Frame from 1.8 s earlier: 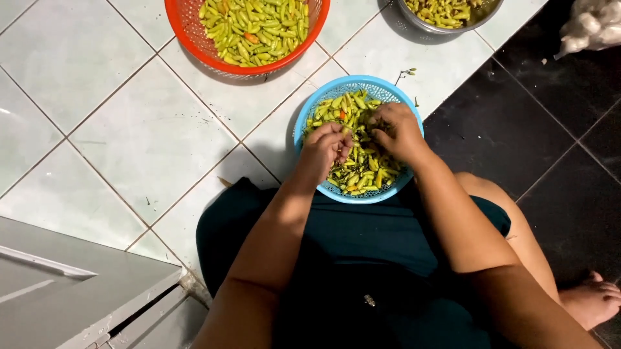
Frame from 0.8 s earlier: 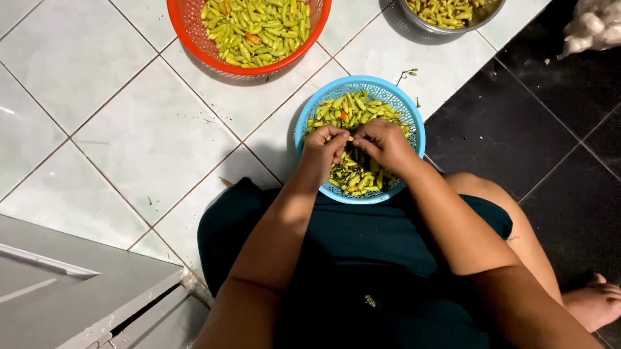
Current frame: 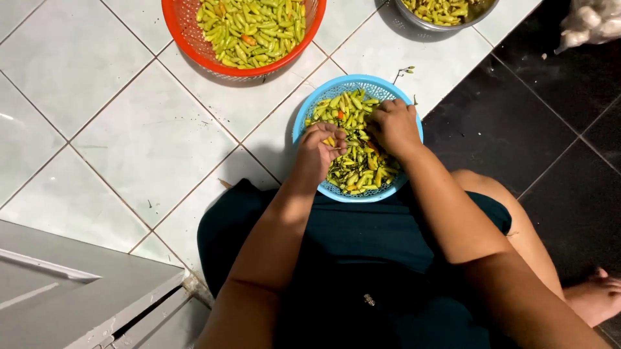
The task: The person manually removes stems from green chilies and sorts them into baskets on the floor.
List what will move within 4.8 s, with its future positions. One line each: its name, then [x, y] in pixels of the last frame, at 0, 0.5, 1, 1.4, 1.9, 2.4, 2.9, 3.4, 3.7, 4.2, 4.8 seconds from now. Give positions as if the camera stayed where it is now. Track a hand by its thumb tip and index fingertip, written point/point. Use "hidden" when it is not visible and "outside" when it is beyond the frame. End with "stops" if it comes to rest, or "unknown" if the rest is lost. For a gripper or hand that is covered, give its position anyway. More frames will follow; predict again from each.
handful of chilies: [331, 142] [337, 141] [337, 147] [339, 148] [336, 149] [338, 149] [338, 145] [343, 150] [343, 152] [338, 143] [339, 152]
orange chili: hidden hidden hidden hidden [368, 141] [351, 135] [354, 140] [357, 150] [357, 152] [354, 141] hidden
left hand: [329, 129]/[334, 127] [356, 141]/[356, 127] [355, 144]/[347, 149] [356, 146]/[352, 150] [343, 131]/[349, 137] [348, 133]/[349, 137] [354, 143]/[345, 141] [363, 151]/[355, 133] [367, 156]/[358, 132] [353, 146]/[349, 122] [348, 139]/[352, 141]
right hand: [369, 128]/[373, 122] [367, 121]/[368, 132] [354, 132]/[359, 135] [367, 127]/[376, 104] [374, 145]/[375, 134] [360, 144]/[363, 143] [366, 136]/[360, 132] [359, 142]/[362, 144] [358, 147]/[360, 147] [357, 130]/[364, 133] [375, 159]/[389, 158]

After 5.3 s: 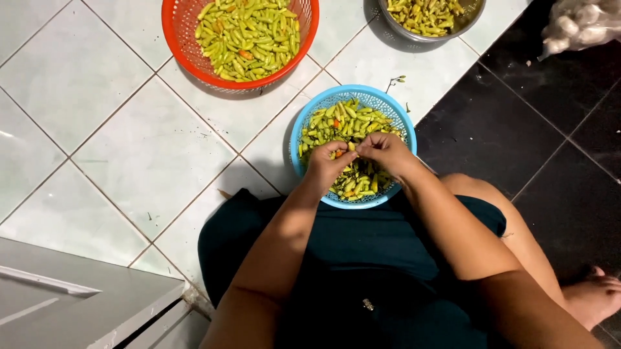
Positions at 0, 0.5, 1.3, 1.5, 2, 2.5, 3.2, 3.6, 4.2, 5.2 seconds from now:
handful of chilies: [337, 154] [342, 166] [329, 158] [331, 151] [326, 152] [331, 157] [338, 162] [329, 157] [334, 157] [335, 163]
small green chili: hidden hidden [355, 141] [350, 143] [330, 147] hidden hidden hidden hidden hidden
slender pale chili: hidden hidden hidden hidden hidden hidden [349, 146] [333, 147] hidden hidden
left hand: [356, 154]/[352, 151] [358, 161]/[356, 161] [335, 141]/[341, 143] [346, 148]/[347, 148] [324, 140]/[334, 141] [335, 140]/[339, 142] [346, 145]/[348, 153] [332, 140]/[344, 137] [348, 150]/[346, 150] [352, 153]/[350, 150]
right hand: [359, 151]/[362, 154] [357, 149]/[358, 150] [357, 145]/[362, 141] [354, 151]/[359, 152] [362, 145]/[368, 133] [359, 134]/[361, 131] [366, 124]/[373, 126] [353, 130]/[357, 127] [354, 143]/[356, 143] [355, 153]/[359, 153]

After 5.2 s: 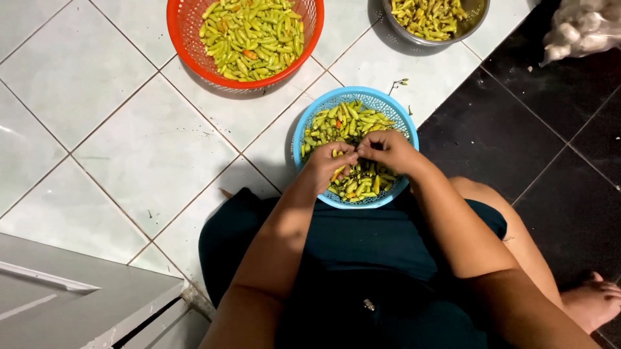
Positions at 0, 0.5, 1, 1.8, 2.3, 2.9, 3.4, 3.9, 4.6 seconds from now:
handful of chilies: [338, 164] [335, 160] [337, 161] [338, 158] [330, 156] [334, 159] [333, 152] [330, 157] [337, 163]
small green chili: hidden hidden [371, 138] [353, 149] hidden hidden hidden hidden hidden
left hand: [356, 154]/[353, 151] [340, 142]/[344, 138] [344, 143]/[347, 144] [353, 151]/[351, 150] [334, 136]/[338, 126] [346, 144]/[345, 143] [348, 146]/[345, 144] [332, 138]/[336, 132] [347, 146]/[348, 146]
right hand: [359, 154]/[363, 154] [368, 150]/[372, 142] [374, 147]/[376, 141] [358, 146]/[362, 148] [359, 153]/[363, 142] [359, 150]/[362, 146] [359, 145]/[363, 146] [370, 154]/[376, 145] [361, 146]/[362, 141]

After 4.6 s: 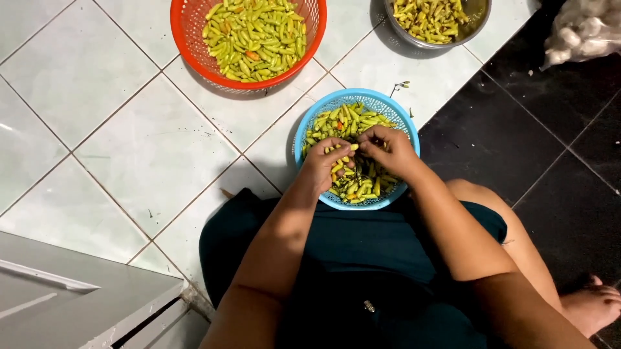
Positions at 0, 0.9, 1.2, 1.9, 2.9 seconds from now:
handful of chilies: [338, 164] [328, 156] [329, 156] [334, 158] [330, 156]
yellow-green chili: [353, 147] [337, 141] hidden hidden hidden
long green chili: hidden hidden [354, 127] [349, 146] hidden
left hand: [348, 146]/[348, 146] [329, 140]/[332, 135] [333, 139]/[334, 138] [342, 141]/[343, 143] [334, 141]/[335, 138]
right hand: [362, 146]/[363, 141] [353, 142]/[361, 131] [359, 138]/[363, 127] [355, 147]/[363, 146] [358, 124]/[362, 120]

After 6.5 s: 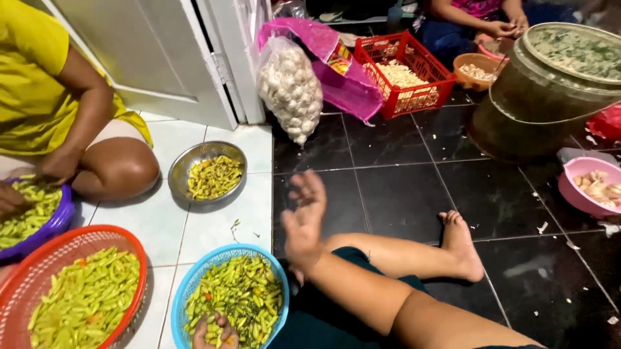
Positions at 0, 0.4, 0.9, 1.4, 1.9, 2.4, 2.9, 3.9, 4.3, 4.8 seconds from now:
red plastic basket: [70, 294] [70, 294] [70, 294] [70, 294] [70, 294] [58, 313] [88, 317] [104, 315] stops
handful of chilies: [213, 333] [214, 335] [215, 332] [222, 326] [101, 309] hidden hidden hidden hidden hidden
left hand: [206, 327]/[203, 319] [208, 327]/[205, 318] [207, 321]/[204, 317] [214, 316]/[209, 308] [49, 332]/[77, 311] [88, 319]/[106, 316] [171, 312]/[154, 316] outside/[162, 314] [156, 346]/[172, 308] [164, 340]/[179, 308]
right hand: [286, 219]/[310, 177] [291, 214]/[312, 164] [344, 212]/[398, 162] [271, 218]/[282, 172] [261, 261]/[253, 237] [253, 270]/[243, 248] [252, 270]/[241, 250] [259, 256]/[250, 238] [254, 254]/[249, 249] [234, 262]/[236, 260]

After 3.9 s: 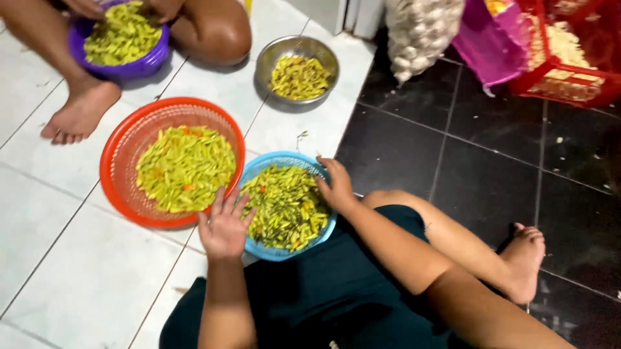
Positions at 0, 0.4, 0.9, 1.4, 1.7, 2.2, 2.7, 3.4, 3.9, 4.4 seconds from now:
left hand: [198, 212]/[220, 187] [211, 209]/[230, 186] [219, 208]/[236, 188] [289, 218]/[287, 214] [284, 212]/[284, 211] [261, 209]/[265, 207] [277, 212]/[273, 205] [281, 212]/[287, 217] [272, 206]/[275, 203] [271, 207]/[273, 208]
right hand: [316, 179]/[317, 159] [313, 176]/[310, 169] [292, 174]/[295, 173] [289, 213]/[297, 213] [287, 206]/[292, 209] [285, 180]/[285, 176] [284, 188]/[291, 188] [295, 181]/[296, 178] [289, 194]/[293, 192] [284, 202]/[286, 203]

